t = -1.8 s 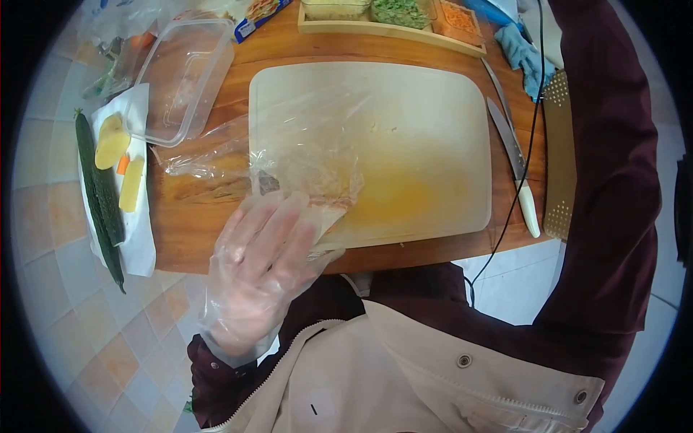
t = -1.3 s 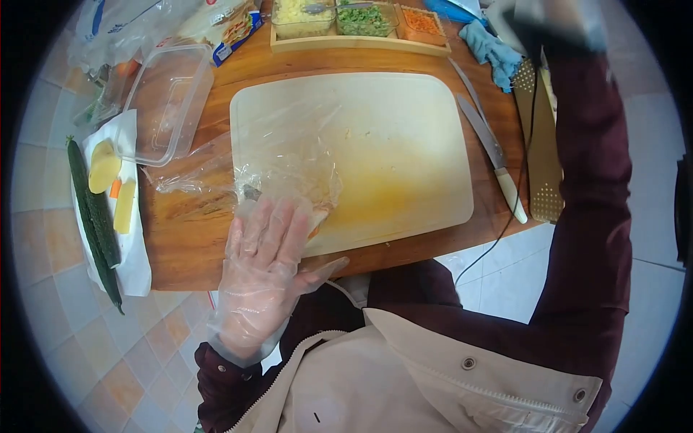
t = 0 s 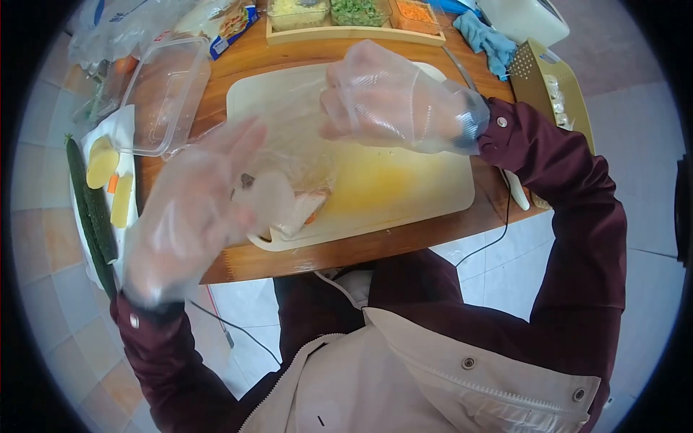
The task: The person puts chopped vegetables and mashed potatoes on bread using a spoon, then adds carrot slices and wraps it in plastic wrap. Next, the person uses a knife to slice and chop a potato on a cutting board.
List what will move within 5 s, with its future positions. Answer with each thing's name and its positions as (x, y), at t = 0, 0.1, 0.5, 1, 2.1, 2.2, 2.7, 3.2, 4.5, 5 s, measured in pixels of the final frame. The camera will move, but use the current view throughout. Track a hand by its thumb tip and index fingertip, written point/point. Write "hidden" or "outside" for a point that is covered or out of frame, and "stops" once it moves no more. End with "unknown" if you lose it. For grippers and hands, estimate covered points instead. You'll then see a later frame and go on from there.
triangular sandwich: (298, 210) (298, 210) (298, 210) (298, 210) (298, 210) (298, 210) (298, 210) (281, 212) (294, 159) (303, 155)
clear plastic wrap sheet: (290, 146) (289, 143) (293, 148) (297, 145) (302, 144) (300, 142) (302, 140) (279, 149) (278, 139) (279, 137)
left hand: (274, 224)/(248, 140) (269, 204)/(256, 143) (276, 191)/(255, 130) (273, 193)/(255, 125) (280, 168)/(258, 163) (280, 169)/(262, 159) (271, 178)/(263, 140) (260, 241)/(264, 191) (269, 169)/(249, 177) (303, 228)/(287, 137)
right hand: (353, 121)/(350, 117) (356, 116)/(355, 113) (366, 122)/(358, 120) (375, 155)/(377, 151) (381, 128)/(362, 126) (375, 139)/(366, 134) (387, 149)/(367, 136) (320, 241)/(288, 194) (310, 150)/(303, 113) (350, 165)/(318, 141)

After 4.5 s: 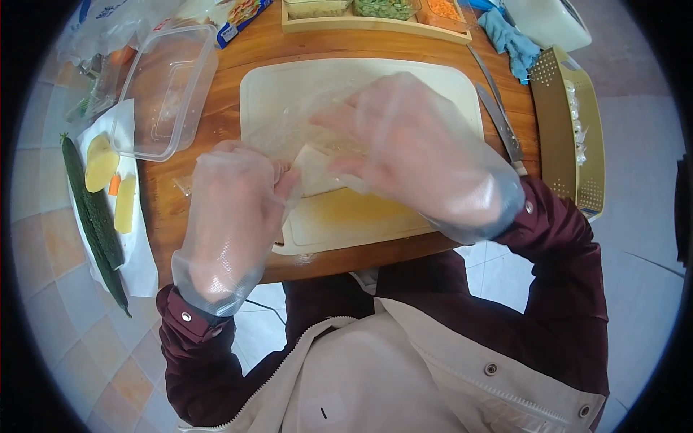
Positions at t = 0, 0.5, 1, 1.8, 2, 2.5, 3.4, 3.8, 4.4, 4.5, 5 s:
triangular sandwich: (322, 173) (329, 167) (341, 167) (343, 167) (342, 168) (341, 167) (336, 168) (325, 166) (321, 165) stops
clear plastic wrap sheet: (292, 135) (298, 133) (311, 128) (316, 128) (315, 129) (314, 129) (309, 136) (297, 137) (289, 144) (286, 146) (273, 154)
left hand: (290, 178)/(269, 189) (326, 239)/(313, 147) (330, 235)/(331, 149) (335, 244)/(332, 162) (334, 242)/(332, 161) (331, 239)/(330, 160) (333, 241)/(324, 171) (327, 243)/(325, 178) (324, 240)/(324, 178) (324, 241)/(322, 178) (318, 241)/(314, 181)
right hand: (339, 164)/(331, 122) (378, 178)/(345, 151) (376, 85)/(366, 72) (348, 101)/(370, 90) (347, 87)/(363, 91) (357, 121)/(339, 71) (361, 120)/(373, 83) (346, 117)/(345, 110) (371, 147)/(353, 70) (372, 151)/(348, 74) (383, 161)/(385, 66)

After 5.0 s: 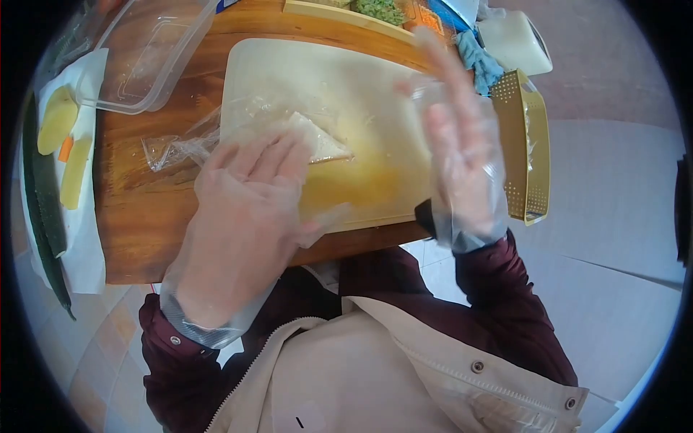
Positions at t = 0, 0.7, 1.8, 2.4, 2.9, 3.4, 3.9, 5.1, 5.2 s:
triangular sandwich: (314, 141) (290, 151) (278, 151) (310, 171) (322, 162) stops
clear plastic wrap sheet: (265, 122) (272, 118) (229, 143) (253, 140) (270, 128) (265, 117) (266, 110) (269, 105) (272, 103)
left hand: (300, 223)/(310, 153) (214, 187)/(206, 128) (147, 192)/(131, 174) (205, 153)/(180, 114) (204, 152)/(178, 107) (193, 152)/(169, 110) (187, 156)/(173, 109) (198, 119)/(194, 130) (197, 123)/(192, 130)
right hand: (400, 134)/(404, 55) (319, 225)/(301, 126) (333, 179)/(272, 141) (343, 186)/(303, 146) (245, 95)/(253, 80) (240, 72)/(256, 69) (226, 48)/(232, 52) (304, 94)/(315, 86) (311, 98)/(323, 90)

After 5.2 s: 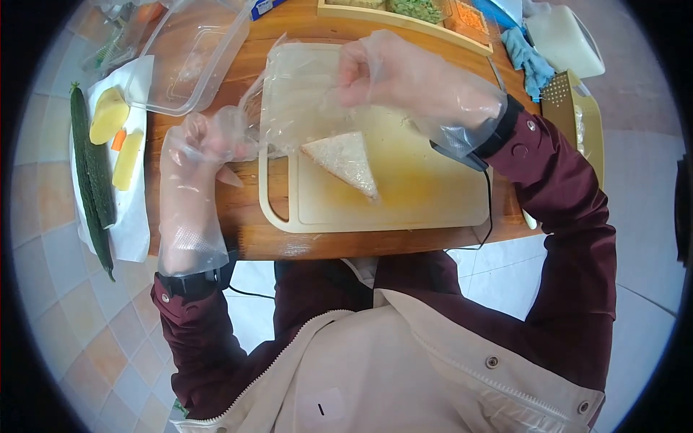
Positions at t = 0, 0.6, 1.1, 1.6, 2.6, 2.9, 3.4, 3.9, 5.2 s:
triangular sandwich: (345, 160) (345, 160) (363, 169) (359, 175) (347, 175) (354, 180) (356, 176) (351, 175) (362, 173)
clear plastic wrap sheet: (301, 106) (307, 109) (325, 133) (336, 158) (317, 168) (317, 175) (319, 169) (315, 172) (338, 167)
left hand: (230, 125)/(230, 130) (286, 162)/(276, 120) (294, 176)/(299, 163) (303, 196)/(312, 164) (248, 131)/(242, 149) (290, 140)/(267, 132) (249, 136)/(237, 157) (265, 173)/(259, 195) (309, 148)/(294, 155)
right hand: (339, 100)/(354, 92) (357, 149)/(328, 89) (367, 154)/(341, 126) (382, 183)/(353, 151) (373, 243)/(346, 187) (375, 238)/(355, 199) (368, 244)/(351, 200) (363, 246)/(348, 200) (367, 226)/(367, 208)

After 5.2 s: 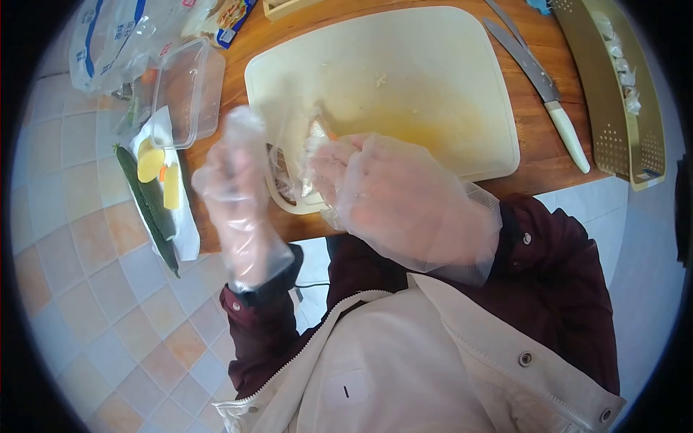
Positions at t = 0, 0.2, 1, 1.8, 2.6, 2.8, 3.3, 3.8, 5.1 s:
triangular sandwich: (321, 149) (321, 150) (324, 148) (321, 150) (322, 144) (322, 143) (321, 142) (286, 154) (465, 226)
clear plastic wrap sheet: (298, 152) (302, 147) (316, 139) (314, 142) (321, 135) (321, 135) (322, 134) (288, 146) (465, 226)
left hand: (254, 147)/(260, 153) (263, 169)/(256, 158) (318, 179)/(304, 157) (321, 181)/(317, 151) (318, 181)/(322, 151) (319, 183)/(320, 150) (318, 181)/(322, 153) (275, 180)/(253, 154) (437, 241)/(424, 194)
right hand: (349, 197)/(346, 180) (345, 198)/(343, 182) (351, 184)/(339, 170) (322, 97)/(312, 91) (328, 76)/(367, 83) (316, 96)/(355, 106) (338, 103)/(360, 124) (314, 116)/(352, 114) (463, 235)/(492, 163)

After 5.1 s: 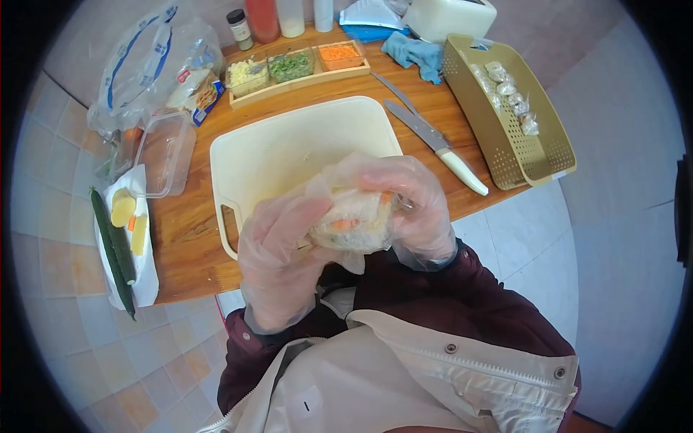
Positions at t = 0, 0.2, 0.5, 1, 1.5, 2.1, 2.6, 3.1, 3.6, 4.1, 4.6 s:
triangular sandwich: (353, 219) (366, 214) (365, 205) (347, 217) (365, 218) (359, 213) (367, 224) (377, 204) (471, 176) (521, 139) (517, 138)
clear plastic wrap sheet: (353, 219) (366, 214) (365, 205) (347, 217) (365, 218) (359, 213) (367, 224) (377, 204) (471, 176) (521, 139) (517, 138)
left hand: (343, 244)/(316, 190) (380, 247)/(334, 164) (361, 226)/(324, 165) (353, 234)/(321, 185) (368, 229)/(346, 187) (330, 194)/(346, 200) (325, 209)/(341, 199) (358, 229)/(346, 194) (382, 268)/(328, 176) (254, 225)/(223, 172) (254, 247)/(212, 186)
right hand: (358, 232)/(354, 169) (367, 238)/(364, 177) (368, 248)/(371, 147) (392, 183)/(365, 158) (379, 241)/(362, 186) (380, 220)/(353, 182) (372, 226)/(357, 197) (383, 225)/(373, 179) (483, 191)/(474, 149) (527, 147)/(525, 126) (525, 148)/(515, 128)

